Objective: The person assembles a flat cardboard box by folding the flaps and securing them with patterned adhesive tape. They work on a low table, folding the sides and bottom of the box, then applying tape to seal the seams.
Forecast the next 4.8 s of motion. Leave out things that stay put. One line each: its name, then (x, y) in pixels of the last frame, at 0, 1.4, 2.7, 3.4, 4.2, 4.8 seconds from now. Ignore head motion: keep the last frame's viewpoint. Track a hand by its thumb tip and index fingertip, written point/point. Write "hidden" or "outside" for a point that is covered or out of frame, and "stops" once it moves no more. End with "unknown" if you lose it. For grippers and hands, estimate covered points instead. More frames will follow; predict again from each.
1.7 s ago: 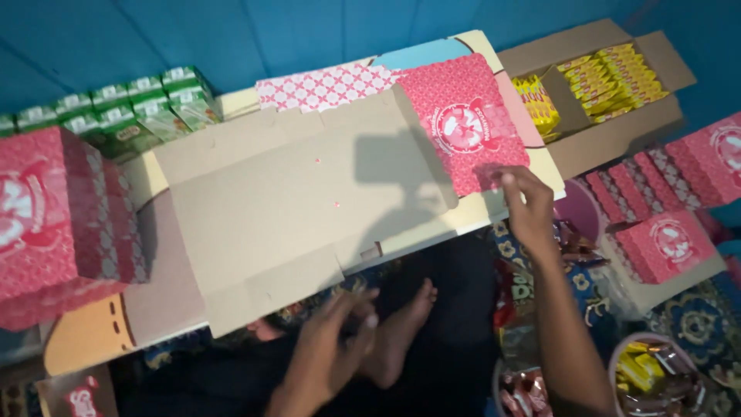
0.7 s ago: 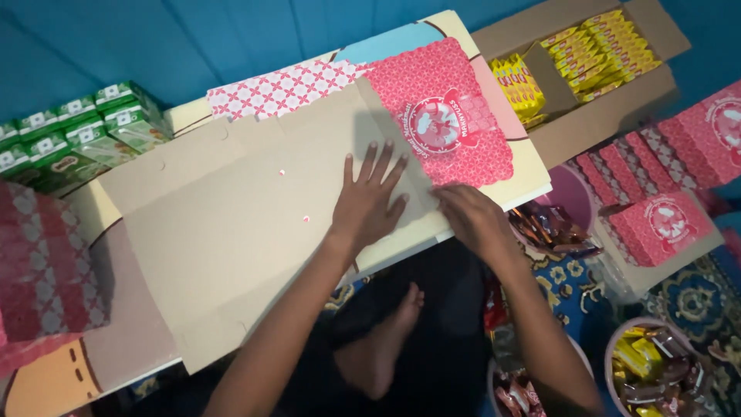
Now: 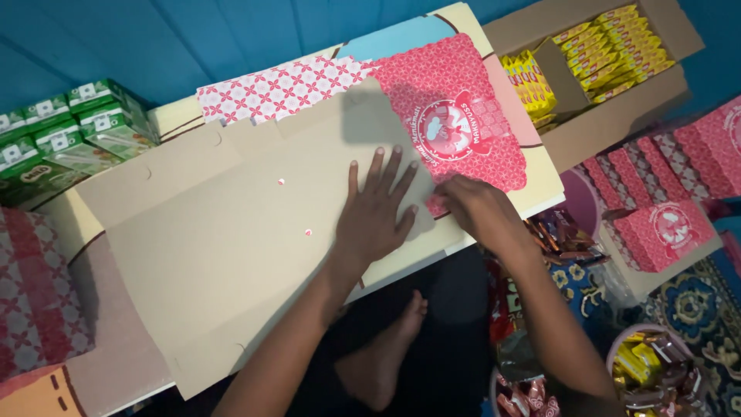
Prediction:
left hand: (415, 210)/(413, 165) (414, 212)/(412, 165) (374, 149)/(352, 104) stops
right hand: (445, 204)/(441, 194) (446, 212)/(439, 202) (422, 181)/(436, 162) (421, 193)/(410, 165) (425, 202)/(413, 178) (423, 205)/(418, 188)

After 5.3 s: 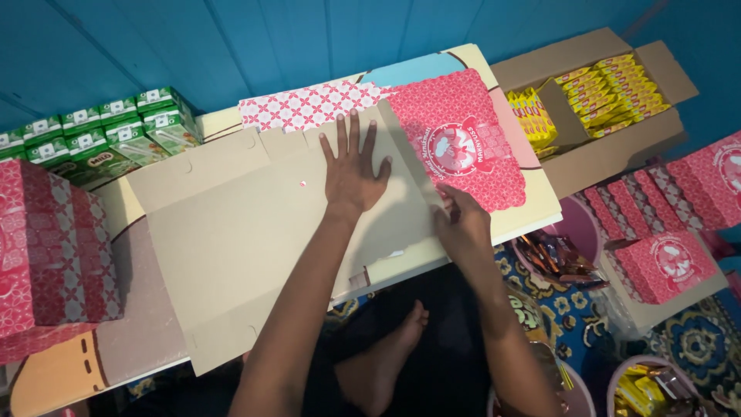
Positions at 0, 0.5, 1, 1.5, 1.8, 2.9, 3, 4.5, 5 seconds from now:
left hand: (389, 161)/(371, 120) (389, 161)/(370, 120) (389, 161)/(369, 119) (386, 153)/(342, 109) (379, 149)/(339, 108) (370, 146)/(344, 114) (376, 150)/(362, 119) (419, 267)/(410, 230) (414, 301)/(413, 281)
right hand: (436, 209)/(439, 185) (434, 211)/(434, 190) (432, 219)/(429, 196) (448, 218)/(439, 197) (443, 231)/(434, 198) (445, 225)/(433, 209) (445, 225)/(433, 208) (435, 211)/(433, 202) (447, 239)/(444, 221)

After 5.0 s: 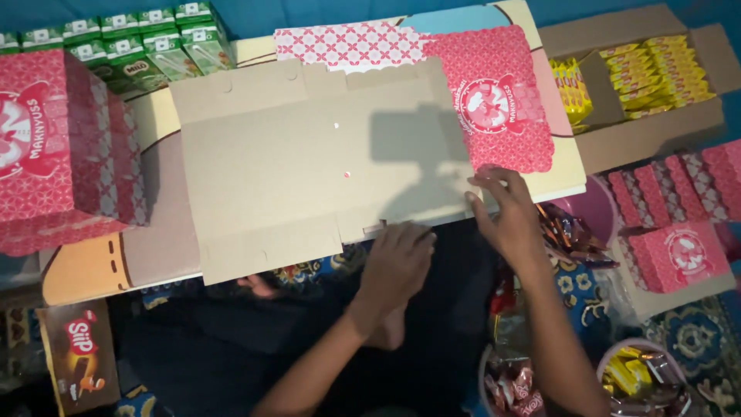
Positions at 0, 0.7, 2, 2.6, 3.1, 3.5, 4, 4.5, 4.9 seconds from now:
left hand: (430, 253)/(431, 234) (400, 227)/(395, 199) (397, 216)/(398, 203) (387, 200)/(395, 181) (405, 203)/(407, 194) (407, 209)/(410, 180) (409, 239)/(413, 201) stops
right hand: (471, 197)/(472, 178) (451, 212)/(448, 188) (448, 205)/(445, 188) (447, 193)/(436, 185) (432, 197)/(430, 192) (435, 192)/(440, 176) (463, 210)/(449, 211) stops

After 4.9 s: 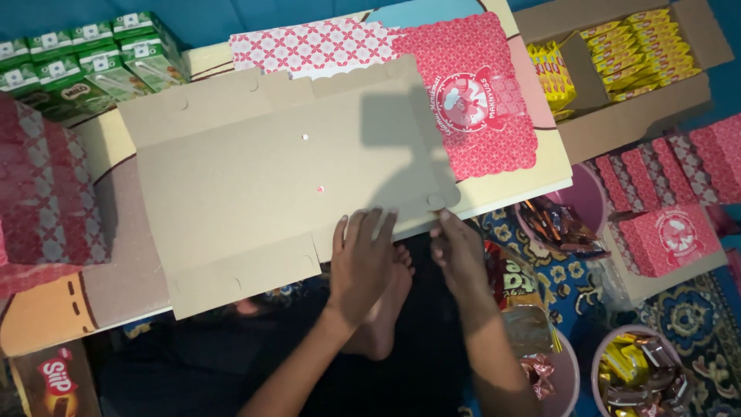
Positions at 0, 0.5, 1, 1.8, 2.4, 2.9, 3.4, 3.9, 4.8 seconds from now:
left hand: (391, 249)/(391, 211) (392, 320)/(394, 299) (397, 334)/(379, 292) (413, 264)/(404, 264) (417, 264)/(405, 265) (419, 265)/(408, 258) (415, 277)/(405, 257) (415, 279)/(405, 258) (360, 294)/(359, 274)
right hand: (445, 215)/(432, 217) (432, 224)/(432, 204) (434, 209)/(417, 198) (402, 226)/(398, 213) (383, 215)/(380, 209) (400, 226)/(396, 215) (399, 208)/(397, 203) (422, 203)/(419, 192) (423, 199)/(421, 196)

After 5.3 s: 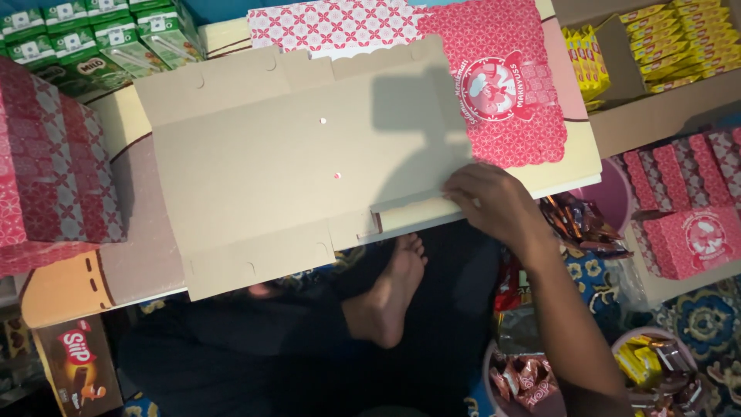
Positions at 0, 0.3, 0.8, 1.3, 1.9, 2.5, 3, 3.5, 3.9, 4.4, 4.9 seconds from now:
left hand: (367, 285)/(371, 264) (409, 272)/(415, 250) (412, 266)/(426, 244) (404, 232)/(399, 193) (383, 200)/(389, 180) (396, 202)/(394, 192) (398, 218)/(397, 204) (388, 199)/(388, 178) (384, 231)/(377, 192) (349, 262)/(323, 209) (346, 255)/(317, 199)
right hand: (452, 195)/(449, 187) (448, 190)/(447, 183) (447, 194)/(446, 186) (445, 197)/(444, 189) (443, 187)/(439, 179) (433, 195)/(430, 187) (432, 211)/(431, 202) (431, 189)/(425, 180) (429, 207)/(429, 198) (391, 239)/(392, 203) (369, 241)/(368, 210)

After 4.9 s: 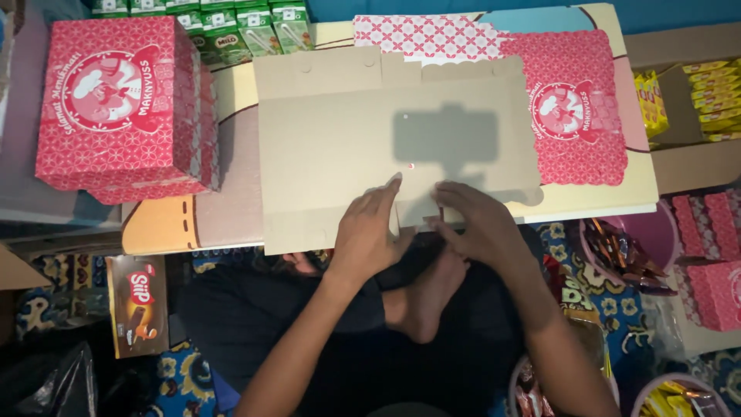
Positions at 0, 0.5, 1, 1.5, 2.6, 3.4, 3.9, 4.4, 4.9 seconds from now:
left hand: (412, 231)/(397, 175) (418, 209)/(404, 166) (415, 189)/(384, 116) (413, 189)/(385, 114) (417, 191)/(385, 117) (410, 191)/(386, 116) (416, 192)/(384, 118) (407, 193)/(384, 118) (416, 192)/(384, 119)
right hand: (433, 223)/(437, 195) (433, 214)/(436, 198) (432, 207)/(437, 199) (431, 198)/(443, 196) (432, 221)/(426, 208) (426, 200)/(429, 191) (430, 220)/(429, 209) (425, 192)/(428, 185) (430, 227)/(428, 209)

